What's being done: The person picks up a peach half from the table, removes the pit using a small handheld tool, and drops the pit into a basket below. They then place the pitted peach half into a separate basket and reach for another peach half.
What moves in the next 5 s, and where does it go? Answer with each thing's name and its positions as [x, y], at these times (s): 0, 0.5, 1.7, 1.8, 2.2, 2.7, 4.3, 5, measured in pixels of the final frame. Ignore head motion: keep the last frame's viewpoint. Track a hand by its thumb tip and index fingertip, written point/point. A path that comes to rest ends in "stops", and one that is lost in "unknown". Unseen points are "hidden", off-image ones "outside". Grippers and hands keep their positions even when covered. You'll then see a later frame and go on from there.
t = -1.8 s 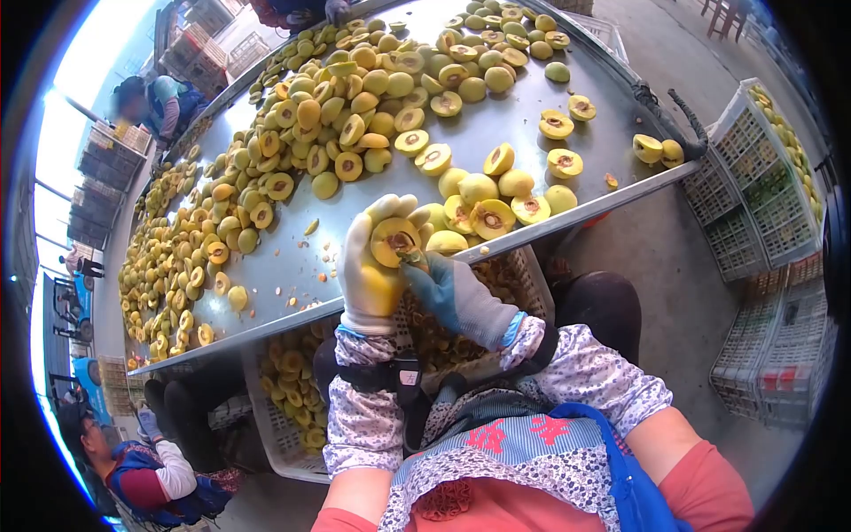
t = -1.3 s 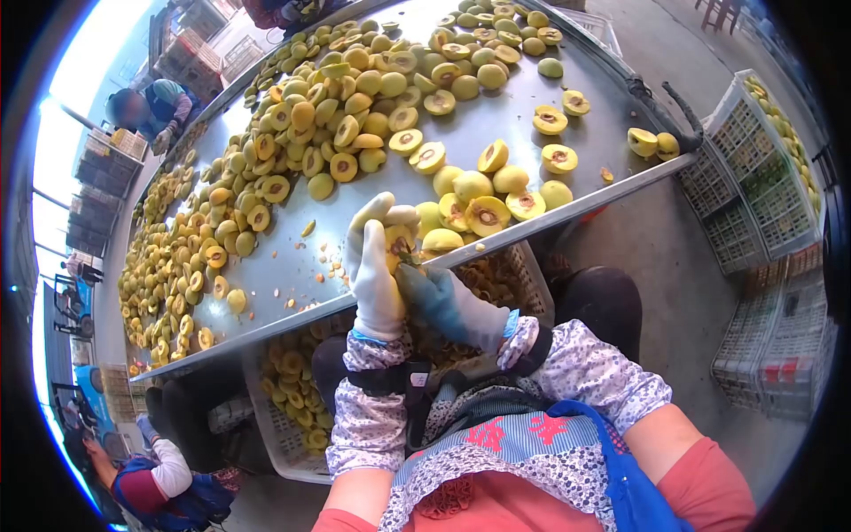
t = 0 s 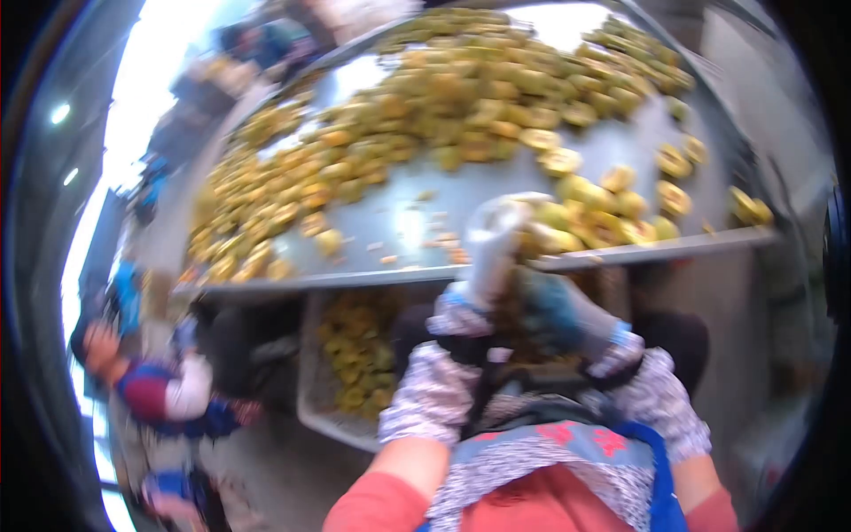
small metal pitting tool: [521, 264] [519, 276] [525, 320] [535, 306] [530, 301] [538, 285] hidden [511, 298]
yellow peach half: [528, 241] [527, 248] [415, 274] [373, 296] hidden hidden hidden hidden
yellow peach half: [552, 215] [552, 215] [552, 215] [552, 215] [552, 215] [523, 205] [501, 238] [441, 250]
left hand: [524, 208]/[541, 204] [528, 214]/[547, 217] [394, 256]/[409, 251] [366, 270]/[369, 264] [533, 209]/[526, 190] [534, 215]/[528, 189] [505, 224]/[515, 204] [408, 219]/[446, 212]
right hand: [522, 276]/[529, 306] [522, 279]/[523, 313] [522, 333]/[532, 332] [535, 323]/[546, 318] [528, 314]/[541, 309] [538, 304]/[549, 296] [514, 267]/[514, 298] [513, 324]/[522, 327]

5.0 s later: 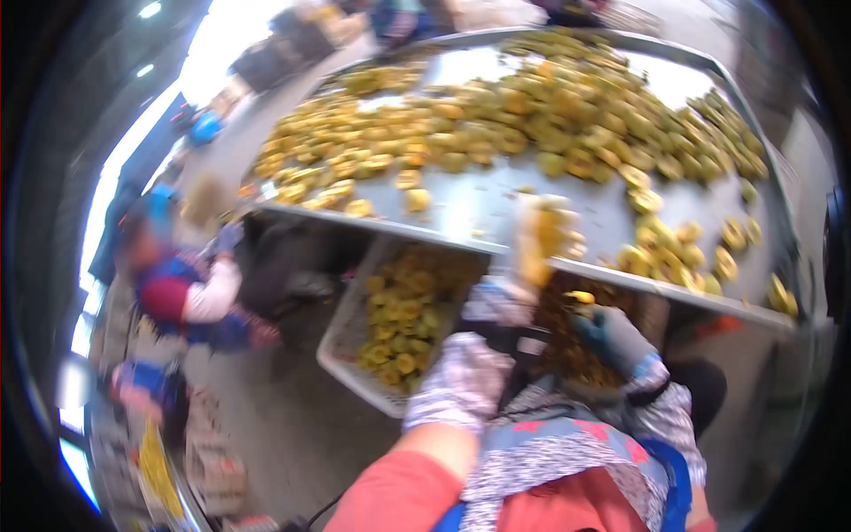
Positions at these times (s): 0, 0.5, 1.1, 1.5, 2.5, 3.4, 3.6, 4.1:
small metal pitting tool: [580, 301] [588, 306] [620, 252] [605, 250] hidden hidden hidden [588, 307]
yellow peach half: [631, 262] [632, 261] [605, 228] [584, 233] [587, 244] [593, 251] [594, 260] [480, 240]
left hand: [532, 197]/[561, 204] [631, 254]/[627, 225] [601, 214]/[611, 210] [588, 212]/[593, 202] [585, 217]/[593, 247] [592, 231]/[600, 243] [590, 232]/[602, 249] [475, 218]/[479, 213]
right hand: [576, 323]/[579, 331] [585, 319]/[593, 319] [612, 261]/[606, 264] [596, 259]/[591, 264] [582, 286]/[582, 281] [581, 286]/[579, 320] [581, 292]/[571, 321] [585, 320]/[594, 316]

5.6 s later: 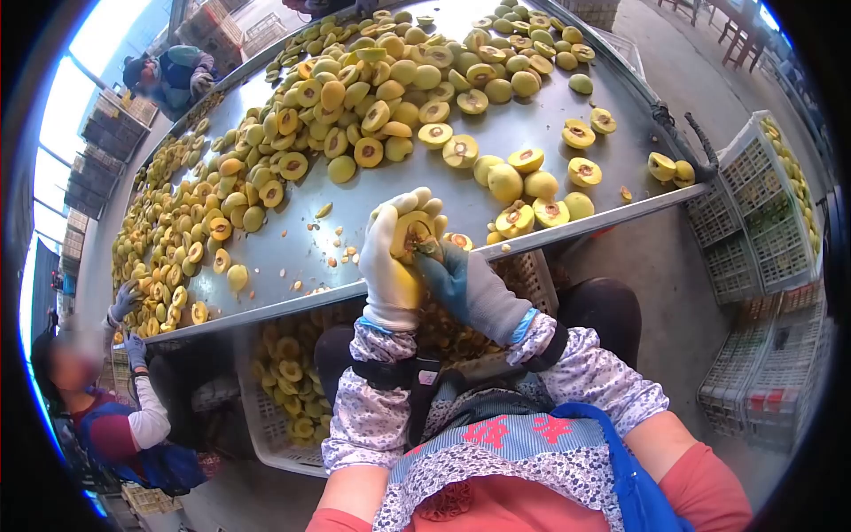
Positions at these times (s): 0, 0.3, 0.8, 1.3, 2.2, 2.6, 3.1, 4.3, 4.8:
small metal pitting tool: [428, 247] [426, 258] [424, 268] [417, 275] [457, 300] [459, 293] [441, 241] [423, 268] [422, 268]
yellow peach half: [412, 235] [416, 239] [423, 244] [419, 259] hidden hidden hidden hidden hidden
yellow peach half: [505, 182] [505, 182] [505, 182] [505, 182] [505, 182] [479, 191] [422, 227] [427, 244] [429, 245]
left hand: [382, 207]/[406, 201] [385, 207]/[406, 207] [398, 213]/[422, 219] [385, 214]/[413, 239] [482, 190]/[496, 152] [479, 204]/[492, 170] [390, 201]/[428, 194] [414, 213]/[443, 226] [407, 211]/[440, 224]
right hand: [416, 262]/[421, 260] [416, 269]/[419, 265] [413, 276]/[411, 290] [418, 284]/[434, 326] [459, 314]/[473, 309] [467, 311]/[476, 299] [431, 254]/[428, 252] [424, 269]/[432, 312] [427, 271]/[442, 319]

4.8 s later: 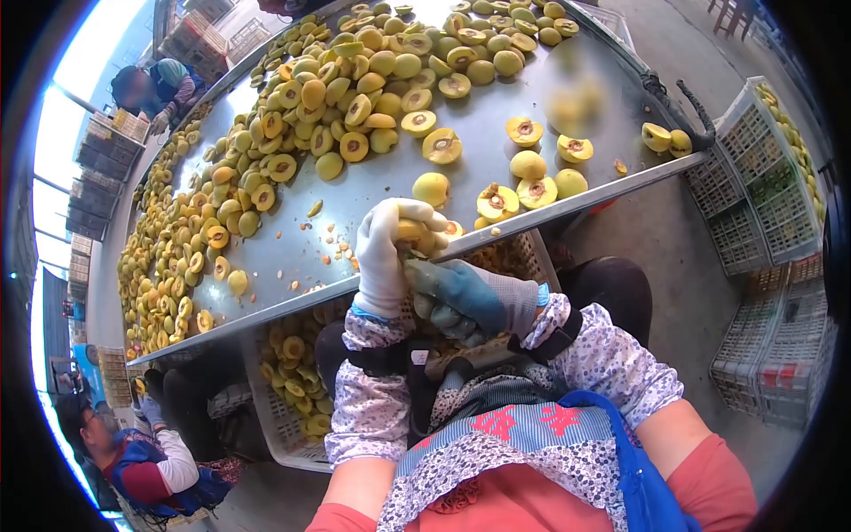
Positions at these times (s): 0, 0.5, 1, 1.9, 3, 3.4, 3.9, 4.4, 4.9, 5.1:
small metal pitting tool: [406, 259] [430, 309] [449, 286] [421, 239] [411, 267] [406, 284] [434, 280] [422, 265] [407, 228] [405, 233]
yellow peach half: [412, 235] [305, 259] hidden hidden hidden hidden hidden hidden hidden hidden
yellow peach half: [431, 189] [431, 189] [437, 186] [401, 224] [416, 241] [393, 260] [237, 288] hidden hidden hidden
yellow peach half: [328, 166] [328, 166] [328, 166] [328, 166] [328, 166] [328, 166] [328, 166] [333, 161] [373, 211] [389, 218]
left hand: [386, 203]/[421, 213] [276, 244]/[300, 230] [446, 186]/[419, 157] [364, 201]/[394, 190] [382, 201]/[415, 222] [355, 208]/[377, 242] [253, 280]/[252, 278] [349, 171]/[330, 154] [337, 183]/[376, 173] [352, 192]/[389, 185]
right hand: [410, 262]/[430, 309] [436, 319]/[458, 327] [452, 302]/[463, 294] [414, 254]/[411, 257] [411, 270]/[426, 315] [401, 303]/[395, 299] [432, 296]/[446, 294] [421, 282]/[431, 272] [397, 246]/[403, 246] [394, 249]/[401, 250]

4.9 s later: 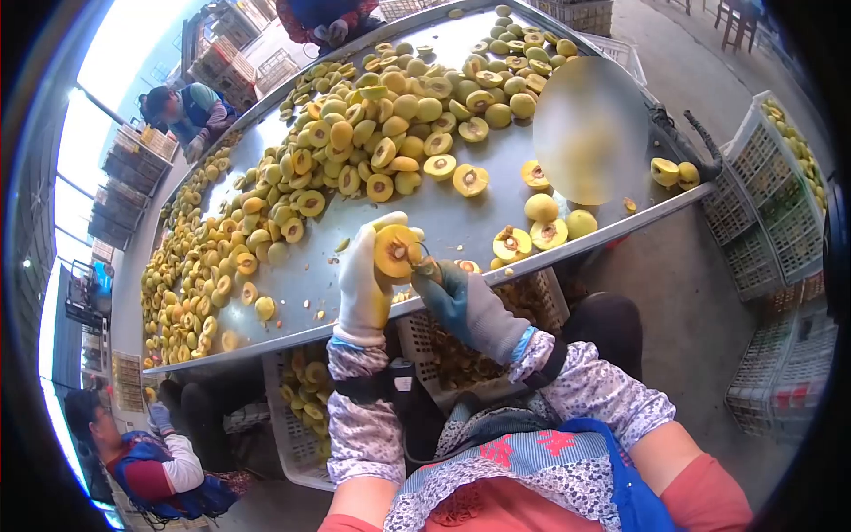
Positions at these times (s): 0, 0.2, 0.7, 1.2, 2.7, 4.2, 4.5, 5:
small metal pitting tool: [427, 267] [425, 272] [426, 284] hidden hidden [486, 311] [480, 263] [443, 265]
yellow peach half: [396, 251] [411, 258] [415, 270] [421, 260] [425, 311] hidden hidden hidden
yellow peach half: [469, 180] [469, 180] [469, 180] [469, 180] [469, 180] [479, 181] [455, 197] [424, 251]
left hand: [364, 226]/[399, 217] [378, 234]/[411, 228] [387, 244]/[420, 244] [400, 239]/[425, 237] [413, 273]/[437, 303] [482, 184]/[474, 158] [457, 191]/[449, 178] [426, 247]/[423, 230]
right hand: [417, 284]/[422, 284] [414, 286]/[421, 287] [419, 298]/[421, 303] [443, 279]/[428, 281] [432, 329]/[444, 354] [487, 323]/[501, 320] [479, 283]/[483, 286] [430, 281]/[436, 280]

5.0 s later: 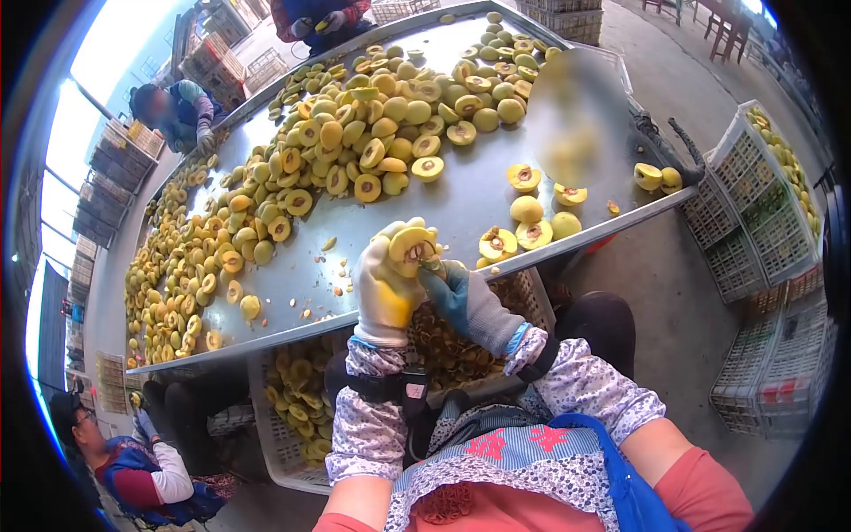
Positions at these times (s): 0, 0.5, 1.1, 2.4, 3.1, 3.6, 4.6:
small metal pitting tool: [431, 263] [423, 283] [416, 286] [437, 327] [426, 299] [429, 258] [423, 276]
yellow peach half: [414, 249] [410, 268] [410, 265] [254, 306] hidden hidden hidden
yellow peach half: [367, 188] [367, 188] [367, 188] [367, 188] [380, 214] [420, 240] [408, 257]
left hand: [415, 244]/[412, 228] [385, 238]/[407, 236] [388, 243]/[413, 245] [273, 291]/[265, 287] [388, 211]/[376, 200] [390, 239]/[403, 226] [388, 241]/[412, 240]
right hand: [419, 278]/[423, 279] [411, 292]/[420, 295] [409, 291]/[408, 319] [439, 338]/[451, 334] [426, 313]/[434, 308] [419, 271]/[425, 273] [431, 272]/[417, 280]

